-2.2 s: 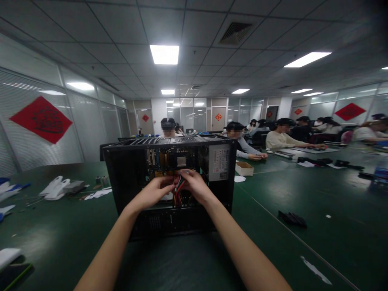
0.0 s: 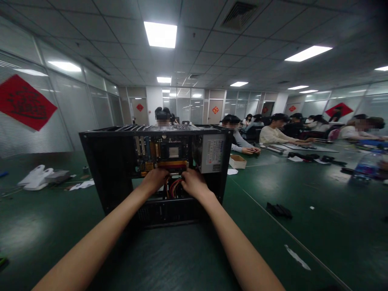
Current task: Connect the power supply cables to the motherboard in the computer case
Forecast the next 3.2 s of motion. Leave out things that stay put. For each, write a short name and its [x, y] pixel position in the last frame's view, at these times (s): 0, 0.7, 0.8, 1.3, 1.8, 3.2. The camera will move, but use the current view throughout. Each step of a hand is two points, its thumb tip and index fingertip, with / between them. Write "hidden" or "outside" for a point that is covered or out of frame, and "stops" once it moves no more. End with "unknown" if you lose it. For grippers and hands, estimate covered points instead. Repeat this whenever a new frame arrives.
left hand: [167, 177]/[169, 177] [168, 179]/[169, 178] [168, 179]/[169, 179] [168, 178]/[171, 178] [169, 176]/[171, 178] [164, 192]/[162, 199]
right hand: [184, 181]/[183, 181] [177, 177]/[175, 178] [178, 177]/[175, 178] [178, 178]/[175, 178] [176, 176]/[175, 176] [200, 199]/[203, 196]

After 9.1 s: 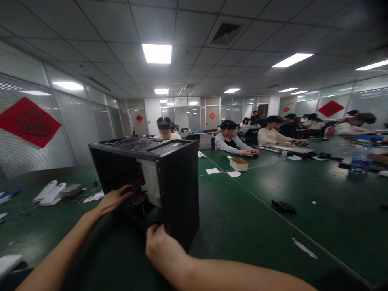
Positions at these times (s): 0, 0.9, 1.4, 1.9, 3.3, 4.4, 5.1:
black computer case: [149, 192] [182, 186] [180, 185] [181, 187] [175, 183] stops
multicolored power cable bundle: [137, 192] [137, 192] [137, 192] [137, 192] [180, 183] [186, 195] [185, 197]
right hand: [149, 245]/[153, 237] [206, 261]/[189, 254] unknown

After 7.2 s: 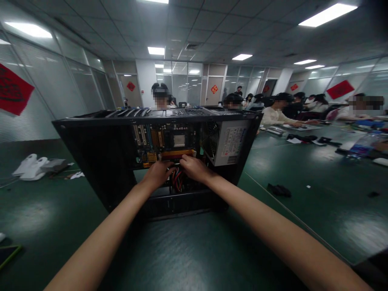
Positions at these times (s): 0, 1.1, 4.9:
black computer case: [165, 166] [165, 166] [74, 224]
right hand: [184, 166]/[181, 166] [187, 165]/[184, 166] [147, 256]/[144, 227]

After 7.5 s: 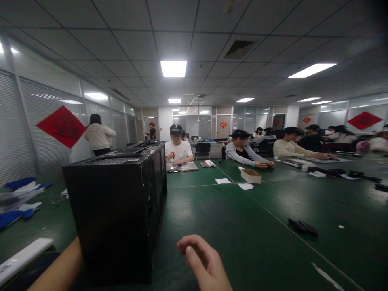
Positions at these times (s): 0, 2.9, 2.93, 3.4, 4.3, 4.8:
multicolored power cable bundle: hidden [185, 212] [185, 212] [185, 212] [174, 211] [173, 204]

